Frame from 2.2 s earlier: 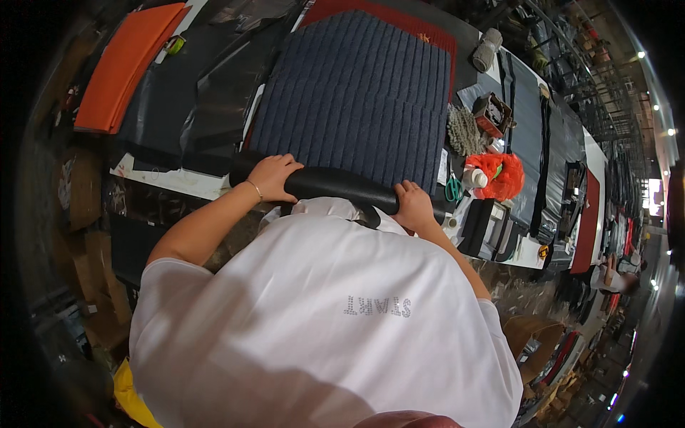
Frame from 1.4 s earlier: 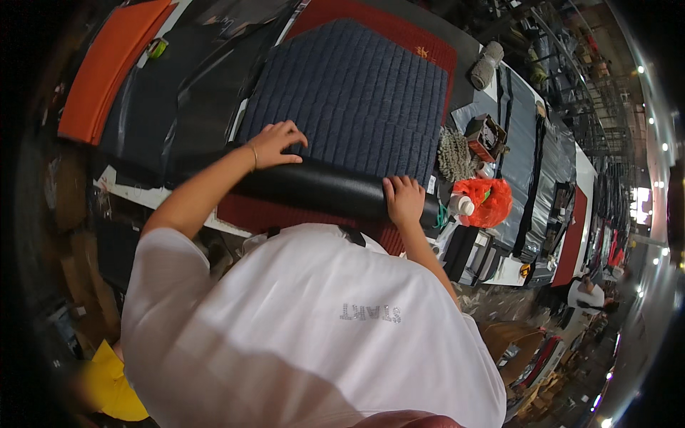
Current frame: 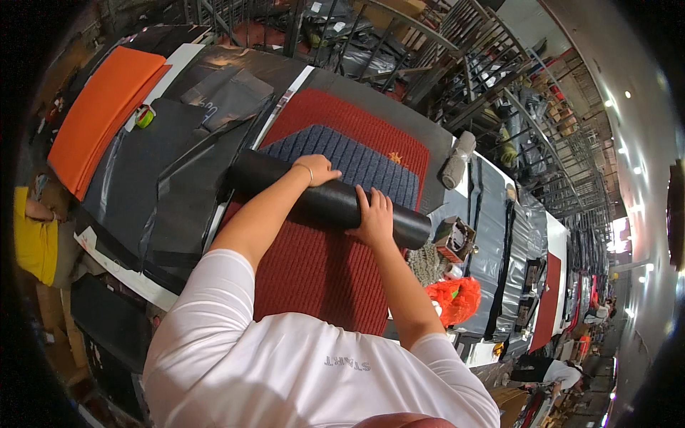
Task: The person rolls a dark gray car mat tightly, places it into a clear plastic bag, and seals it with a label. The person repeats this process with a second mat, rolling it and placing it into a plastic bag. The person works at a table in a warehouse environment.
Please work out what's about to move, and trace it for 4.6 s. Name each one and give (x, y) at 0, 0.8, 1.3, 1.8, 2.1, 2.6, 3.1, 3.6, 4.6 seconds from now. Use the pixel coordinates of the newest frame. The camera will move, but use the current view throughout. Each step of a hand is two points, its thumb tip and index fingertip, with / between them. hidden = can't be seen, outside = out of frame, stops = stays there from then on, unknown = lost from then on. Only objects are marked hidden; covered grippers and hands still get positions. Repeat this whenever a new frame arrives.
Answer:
blue-gray ribbed car mat with logo and black backing: (334, 190) (303, 302) (306, 329) (307, 340) (303, 338) (298, 342) (296, 347) (298, 343) (287, 326)
dark ribbed car mat with black backing: (330, 203) (297, 311) (294, 331) (296, 333) (294, 332) (293, 332) (292, 335) (290, 333) (286, 319)
left hand: (340, 176)/(324, 176) (283, 297)/(284, 280) (272, 328)/(274, 306) stops
right hand: (351, 233)/(361, 188) (340, 336)/(357, 298) (346, 357)/(369, 333) (345, 355)/(359, 337) (333, 337)/(336, 329) (335, 332)/(338, 329) (381, 343)/(379, 340) (341, 354)/(363, 328) (423, 329)/(399, 320)

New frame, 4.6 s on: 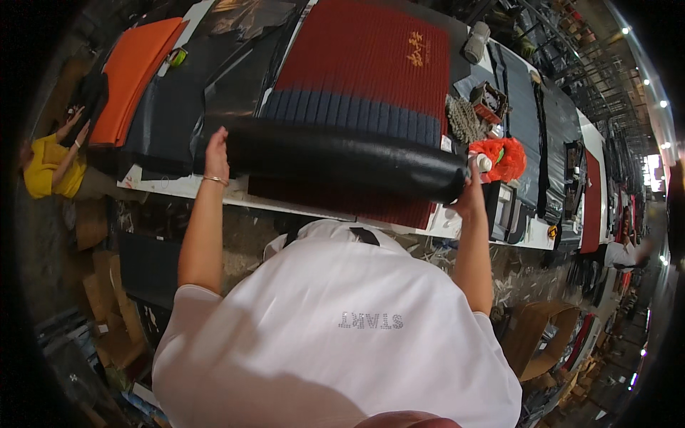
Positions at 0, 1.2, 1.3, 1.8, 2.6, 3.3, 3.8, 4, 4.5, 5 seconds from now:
blue-gray ribbed car mat with logo and black backing: (345, 141) (353, 101) (359, 100) (347, 106) (386, 57) (367, 87) (341, 91) (341, 91) (341, 91) hidden
dark ribbed car mat with black backing: (342, 158) (334, 160) (329, 162) (310, 182) (241, 198) outside (289, 418) outside outside outside
left hand: (222, 126)/(233, 123) (219, 129)/(222, 118) (216, 145)/(219, 132) (202, 237)/(194, 227) (104, 326)/(100, 328) outside outside outside unknown
right hand: (477, 161)/(453, 163) (459, 163)/(433, 166) (452, 162)/(433, 165) (415, 125)/(424, 115) (446, 16)/(452, 12) (358, 169)/(351, 142) (338, 174)/(330, 150) (314, 193)/(304, 171) (241, 246)/(230, 236) (250, 362)/(244, 358)

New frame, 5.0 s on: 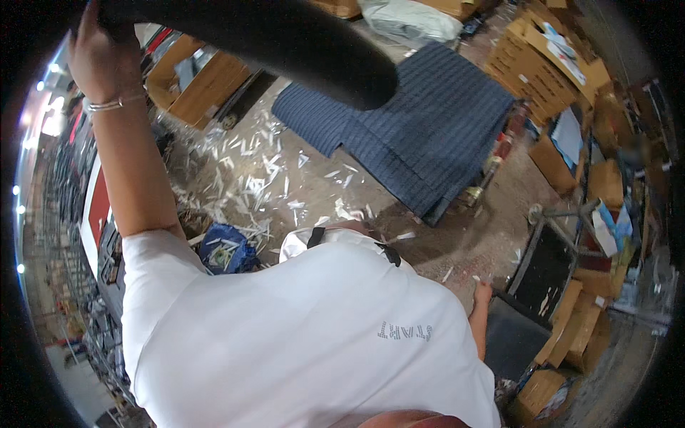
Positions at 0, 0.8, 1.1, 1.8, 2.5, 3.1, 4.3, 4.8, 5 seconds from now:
dark ribbed car mat with black backing: (273, 37) (198, 108) (220, 80) (262, 70) (264, 68) (265, 68) (312, 22) (352, 75) (352, 75)
blue-gray ribbed car mat with black backing: (312, 116) (312, 116) (312, 116) (343, 102) (346, 100) (345, 101) (276, 75) (285, 111) (293, 136)
right hand: (475, 278)/(478, 280) (328, 146)/(331, 149) (320, 127)/(324, 134) (336, 149)/(339, 156) (330, 142)/(336, 152) (342, 152)/(345, 161) (250, 96)/(262, 105) (247, 111)/(256, 130) (242, 155)/(253, 175)

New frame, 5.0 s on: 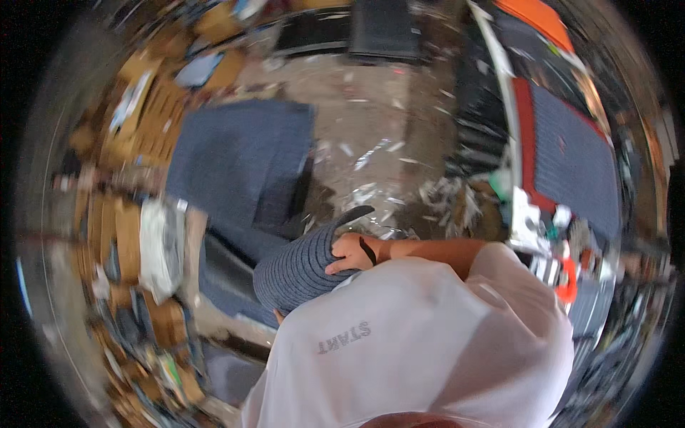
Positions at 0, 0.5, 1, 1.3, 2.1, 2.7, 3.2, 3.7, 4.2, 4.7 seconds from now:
blue-gray ribbed car mat with black backing: (300, 267) (477, 110) (567, 129) (600, 141) (587, 153) (580, 160) (591, 155) (580, 161) (592, 169) (597, 176)
left hand: (279, 296)/(287, 298) (336, 178)/(353, 187) (549, 7)/(581, 33) (562, 100)/(560, 103) (524, 121)/(519, 114) (535, 115)/(542, 110) (553, 117)/(565, 123) (539, 122)/(548, 127) (554, 127)/(557, 127) (561, 131)/(565, 135)
right hand: (330, 275)/(348, 260) (490, 55)/(496, 68) unknown

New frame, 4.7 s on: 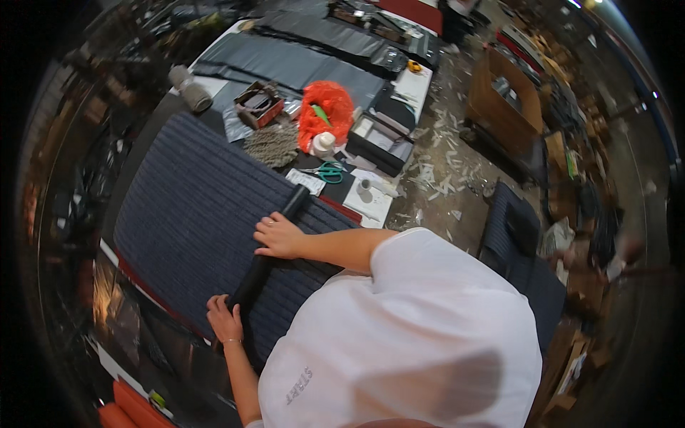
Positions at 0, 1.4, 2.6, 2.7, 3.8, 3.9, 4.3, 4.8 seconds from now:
blue-gray ribbed car mat with logo and black backing: (289, 294) (289, 294) (289, 294) (289, 294) (267, 266) (272, 266) (265, 262) (262, 265)
blue-gray ribbed car mat with black backing: (205, 219) (171, 202) (221, 233) (221, 226) (209, 225) (208, 228) (207, 212) (214, 215)
left hand: (236, 305)/(227, 299) (168, 237)/(165, 235) (265, 297)/(244, 279) (265, 296)/(243, 277) (258, 291)/(245, 279) (256, 291)/(245, 281) (242, 286)/(227, 275) (244, 320)/(221, 300)
right hand: (259, 255)/(263, 239) (198, 234)/(181, 217) (321, 290)/(295, 289) (321, 288)/(293, 285) (268, 262)/(261, 257) (281, 257)/(266, 250) (299, 246)/(270, 225) (292, 244)/(266, 219)

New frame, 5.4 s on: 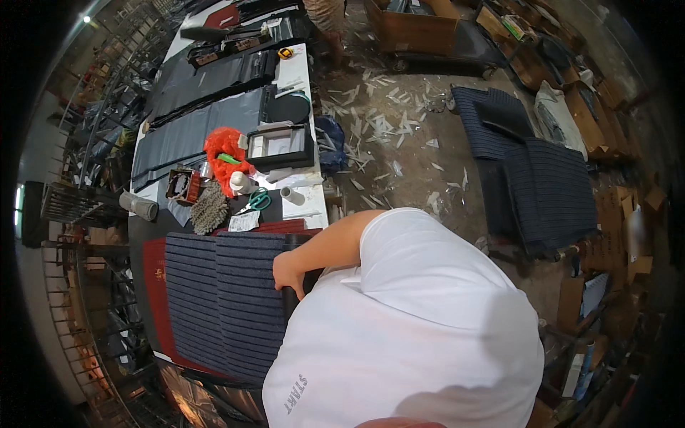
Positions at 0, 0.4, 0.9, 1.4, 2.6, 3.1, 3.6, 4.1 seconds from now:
blue-gray ribbed car mat with logo and black backing: (230, 300) (218, 314) (227, 327) (209, 323) (248, 329) (236, 318) (250, 327) (292, 317)
blue-gray ribbed car mat with black backing: (255, 305) (257, 319) (244, 320) (224, 317) (256, 325) (248, 317) (258, 324) (296, 315)
left hand: (295, 362)/(278, 357) (309, 365)/(281, 358) (275, 346)/(264, 342) (225, 324)/(215, 323) (232, 321)/(230, 324) (233, 327)/(235, 334) (266, 345)/(261, 348) (318, 326)/(316, 319)
right hand: (304, 302)/(279, 289) (304, 297)/(287, 280) (276, 302)/(261, 290) (229, 296)/(215, 292) (263, 318)/(231, 311) (261, 323)/(219, 324) (279, 324)/(240, 333) (316, 320)/(274, 310)

